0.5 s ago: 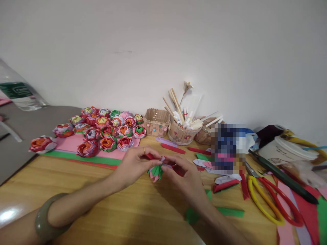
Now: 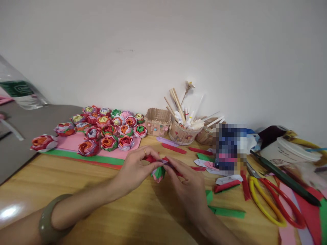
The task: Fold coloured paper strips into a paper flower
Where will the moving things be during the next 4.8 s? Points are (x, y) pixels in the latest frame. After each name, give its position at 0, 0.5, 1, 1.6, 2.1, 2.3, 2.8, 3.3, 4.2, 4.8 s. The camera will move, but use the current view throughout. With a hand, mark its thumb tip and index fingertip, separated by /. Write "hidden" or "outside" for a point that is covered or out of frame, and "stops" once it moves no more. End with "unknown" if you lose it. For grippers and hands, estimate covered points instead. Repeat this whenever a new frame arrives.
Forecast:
green, pink and lilac paper flower with red strips: (159, 171) (160, 173) (160, 178) (160, 178) (162, 176) (162, 169) (161, 165) (161, 162) (165, 168) (168, 169)
left hand: (162, 162)/(160, 163) (162, 163)/(159, 166) (165, 166)/(161, 165) (159, 164)/(161, 167) (162, 161)/(164, 159) (162, 162)/(160, 163) (156, 155)/(157, 158) (157, 152)/(154, 154) (161, 162)/(166, 158) (162, 165)/(171, 162)
right hand: (168, 166)/(162, 158) (167, 166)/(165, 163) (166, 166)/(166, 170) (169, 167)/(165, 169) (170, 168)/(165, 172) (174, 163)/(169, 165) (167, 162)/(169, 171) (168, 164)/(171, 172) (172, 163)/(168, 157) (173, 162)/(168, 156)

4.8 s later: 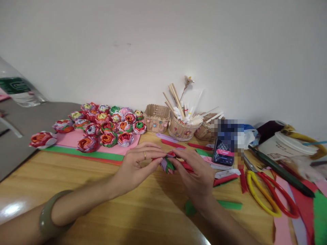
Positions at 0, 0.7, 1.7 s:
green, pink and lilac paper flower with red strips: (168, 163) (162, 175) (158, 178)
left hand: (161, 160)/(170, 156) (165, 161)/(162, 164) (162, 163)/(161, 165)
right hand: (172, 157)/(168, 150) (163, 164)/(166, 165) (167, 165)/(163, 167)

